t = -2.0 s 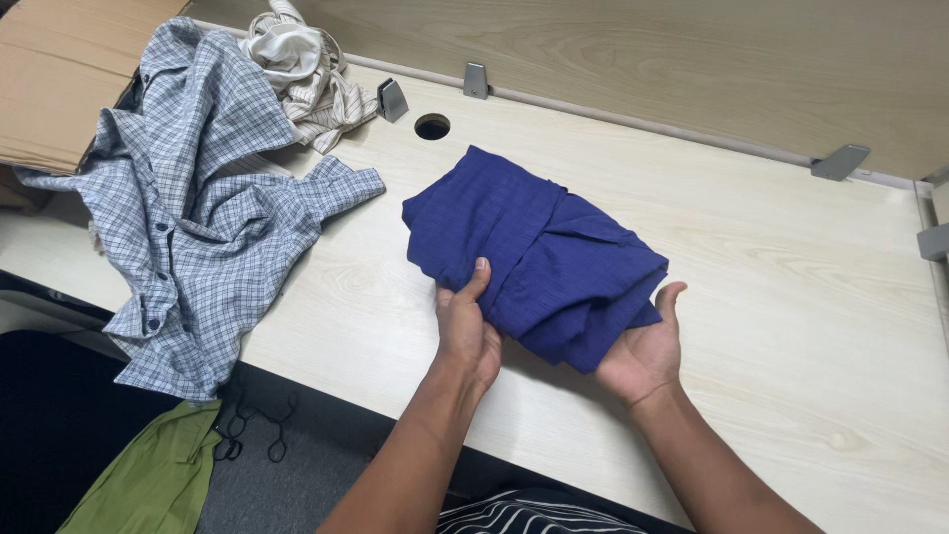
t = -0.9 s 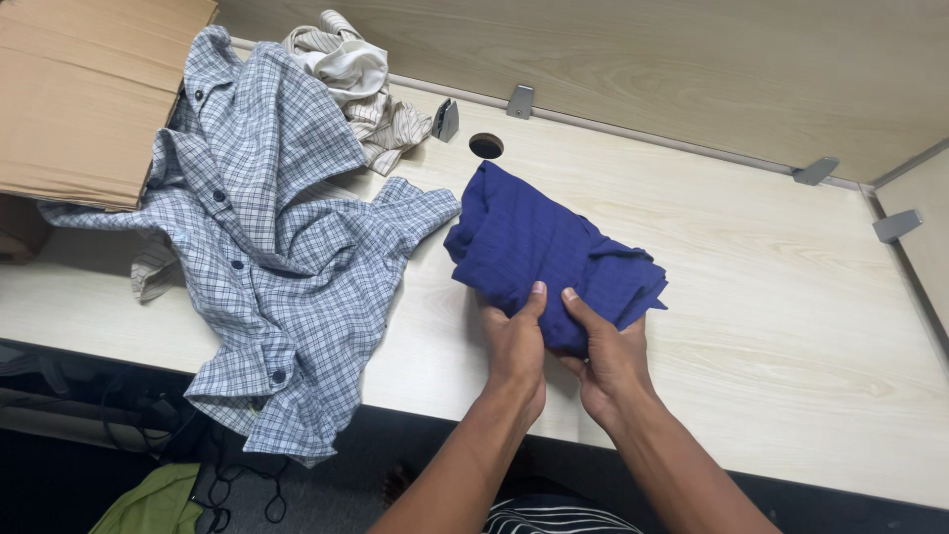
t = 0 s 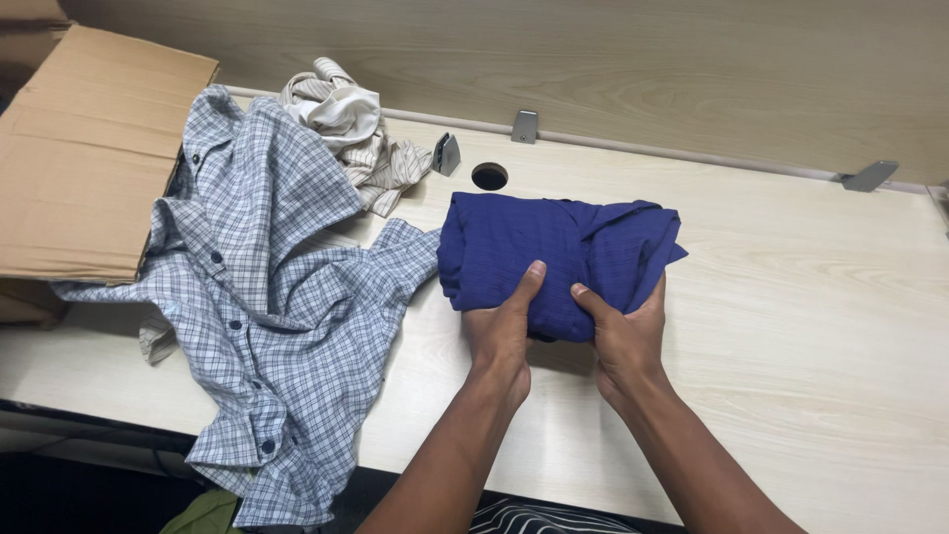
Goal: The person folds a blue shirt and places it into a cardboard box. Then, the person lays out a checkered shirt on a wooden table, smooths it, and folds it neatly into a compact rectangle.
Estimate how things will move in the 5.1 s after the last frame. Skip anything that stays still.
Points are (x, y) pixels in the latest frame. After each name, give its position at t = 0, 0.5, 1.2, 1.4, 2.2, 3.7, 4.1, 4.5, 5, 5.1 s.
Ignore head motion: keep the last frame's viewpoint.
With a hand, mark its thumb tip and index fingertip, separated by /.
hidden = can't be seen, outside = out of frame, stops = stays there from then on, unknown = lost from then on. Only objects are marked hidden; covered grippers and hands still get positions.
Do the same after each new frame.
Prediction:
folded blue shirt: (558, 261) (555, 244) (473, 209) (420, 185) (237, 142) outside outside outside outside outside
left hand: (544, 274)/(504, 271) (553, 269)/(511, 274) (453, 234)/(413, 235) (394, 216)/(365, 217) (218, 175)/(192, 165) outside outside outside outside outside
right hand: (573, 294)/(636, 249) (571, 275)/(641, 236) (475, 246)/(554, 210) (417, 224)/(503, 193) (229, 188)/(328, 147) outside outside outside outside outside

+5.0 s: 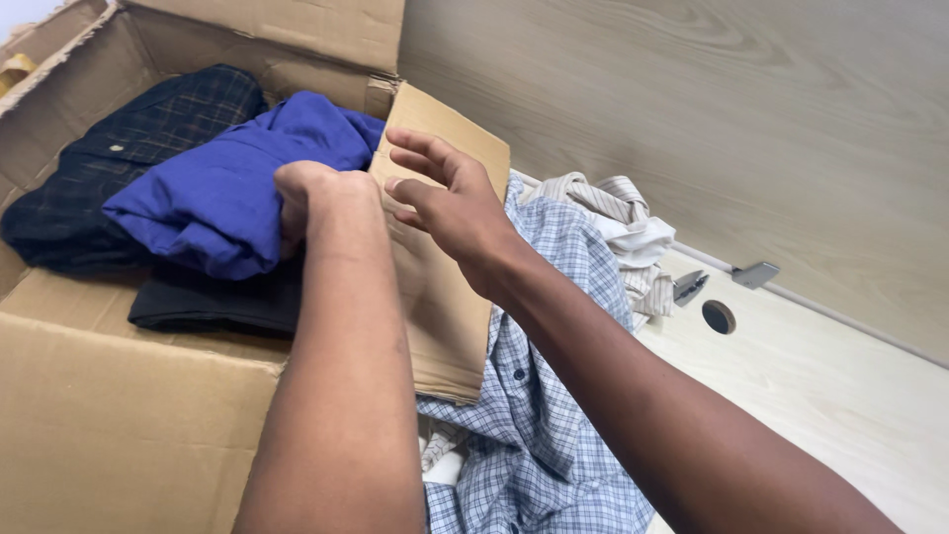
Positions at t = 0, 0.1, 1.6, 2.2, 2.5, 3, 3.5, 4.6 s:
folded blue shirt: (237, 185) (232, 191) (412, 181) hidden hidden hidden hidden hidden
light blue checkered shirt: (534, 400) (534, 400) (518, 375) (586, 374) (641, 386) (661, 393) (653, 400) (810, 441)
left hand: (290, 172)/(277, 210) (289, 156)/(290, 190) (698, 470)/(677, 430) (780, 478)/(750, 406) (803, 483)/(773, 413) (781, 478)/(761, 426) (764, 459)/(755, 436) outside
right hand: (395, 187)/(394, 137) (441, 210)/(432, 171) (657, 470)/(688, 414) (794, 467)/(814, 432) (857, 467)/(879, 441) (877, 472)/(915, 453) (880, 532)/(916, 513) outside

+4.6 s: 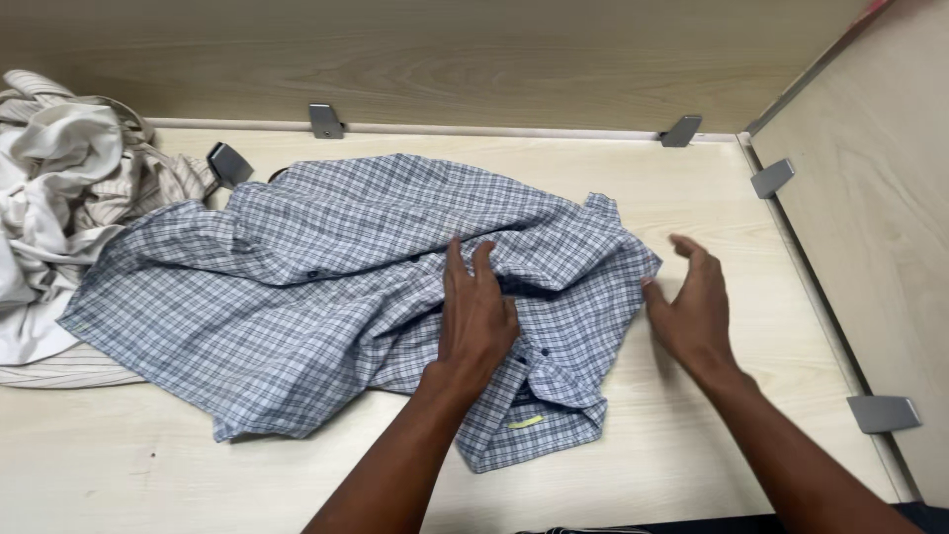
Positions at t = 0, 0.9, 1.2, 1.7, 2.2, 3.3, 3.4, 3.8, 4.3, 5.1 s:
light blue checkered shirt: (378, 289) (406, 272) (384, 281) (390, 275) (376, 283) (411, 271) (411, 269) (407, 255) (407, 276) (502, 370)
left hand: (506, 299)/(487, 247) (543, 405)/(522, 340) (550, 338)/(527, 320) (581, 255)/(535, 269) (618, 338)/(543, 268) (633, 306)/(602, 272) (620, 307)/(603, 267) (489, 306)/(498, 260) (477, 325)/(459, 246) (483, 335)/(469, 356)
right hand: (645, 280)/(680, 238) (619, 331)/(599, 294) (645, 300)/(627, 266) (567, 369)/(673, 212) (577, 309)/(571, 283) (631, 302)/(618, 290) (640, 289)/(621, 285) (672, 263)/(671, 272) (601, 348)/(621, 310) (671, 350)/(678, 363)

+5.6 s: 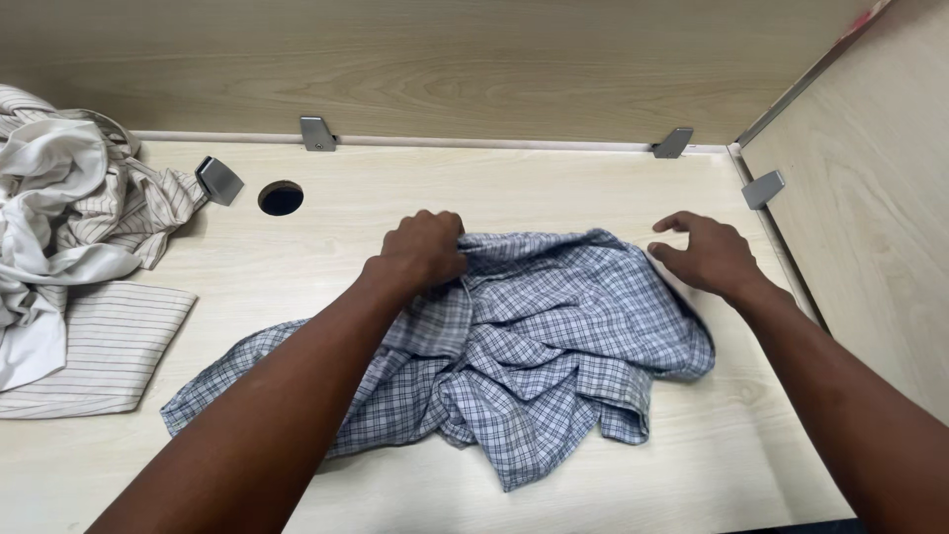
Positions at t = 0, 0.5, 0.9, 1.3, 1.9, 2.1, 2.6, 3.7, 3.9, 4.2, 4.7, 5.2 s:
light blue checkered shirt: (489, 349) (492, 345) (517, 346) (547, 333) (559, 296) (557, 299) (547, 286) (572, 284) (568, 284) (563, 280) (563, 278) (546, 278)
left hand: (453, 262)/(447, 248) (473, 277)/(428, 247) (449, 256)/(448, 247) (541, 183)/(530, 205) (476, 250)/(449, 247) (465, 254)/(433, 257) (393, 160)/(385, 142) (578, 403)/(573, 415) (574, 387)/(568, 394) (530, 336)/(544, 350) (425, 286)/(425, 291) (407, 300)/(404, 304)
right hand: (649, 260)/(661, 236) (588, 300)/(599, 269) (633, 316)/(655, 256) (596, 249)/(638, 197) (663, 162)/(671, 144) (616, 225)/(617, 220) (562, 299)/(593, 240) (730, 342)/(736, 363) (706, 341)/(705, 353) (675, 355)/(660, 351) (790, 335)/(761, 332) (697, 348)/(690, 339)

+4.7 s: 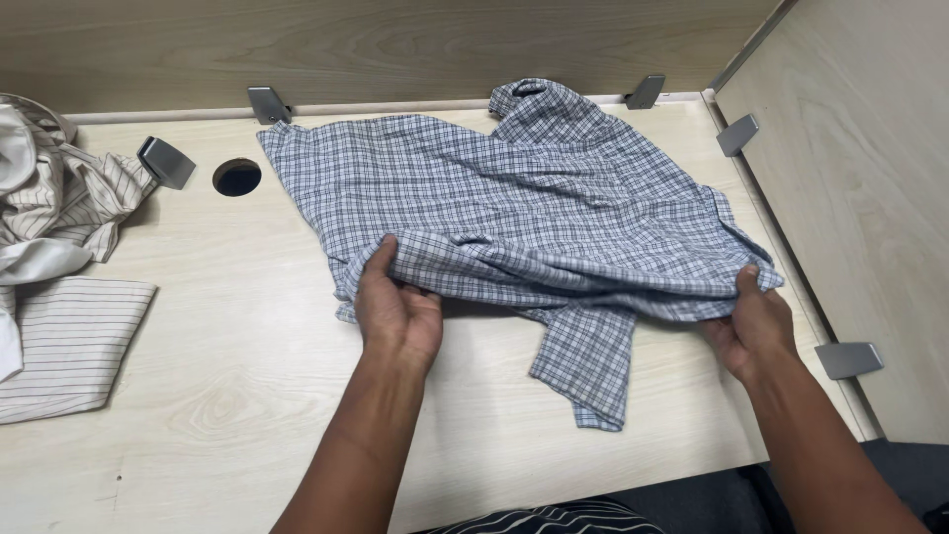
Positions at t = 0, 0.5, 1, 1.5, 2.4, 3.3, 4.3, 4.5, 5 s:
light blue checkered shirt: (534, 230) (517, 231) (517, 230) (510, 236) (510, 255) (501, 267) (511, 272) (508, 273) (510, 281)
left hand: (394, 242)/(397, 252) (377, 258)/(376, 266) (405, 258)/(434, 272) (407, 258)/(421, 261) (251, 301)/(243, 297) (197, 301)/(245, 334) (227, 328)/(202, 359) (215, 291)/(230, 318) (263, 264)/(266, 303)
right hand: (752, 271)/(726, 273) (666, 291)/(660, 284) (621, 262)/(627, 271) (614, 281)/(622, 278) (749, 298)/(740, 281) (745, 266)/(754, 268) (757, 269)/(802, 247) (698, 233)/(712, 197) (565, 262)/(572, 231)

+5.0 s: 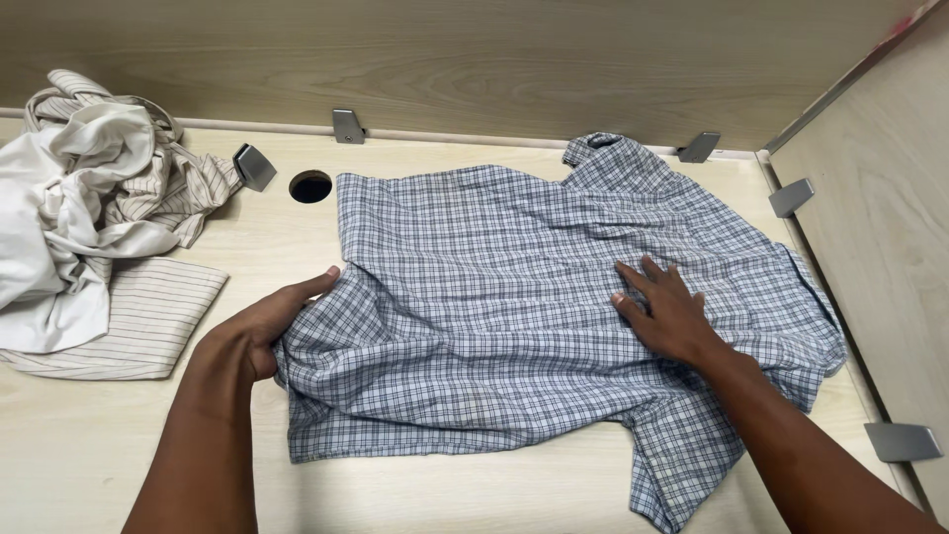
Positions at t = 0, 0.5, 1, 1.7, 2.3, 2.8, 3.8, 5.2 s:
light blue checkered shirt: (560, 314) (556, 312) (552, 309) (551, 309) (559, 308) (574, 305) (558, 312) (542, 298)
left hand: (333, 273)/(326, 308) (298, 262)/(311, 253) (259, 255)/(238, 248) (521, 191)/(528, 161) (588, 129)/(597, 166) (623, 187)/(575, 141) (666, 243)/(675, 269) (418, 166)/(415, 154)
right hand: (616, 301)/(623, 270) (616, 302)/(632, 268) (652, 248)/(666, 235) (655, 167)/(665, 134) (653, 189)/(656, 186) (705, 191)/(718, 205) (706, 205)/(674, 195) (699, 161)/(738, 127)

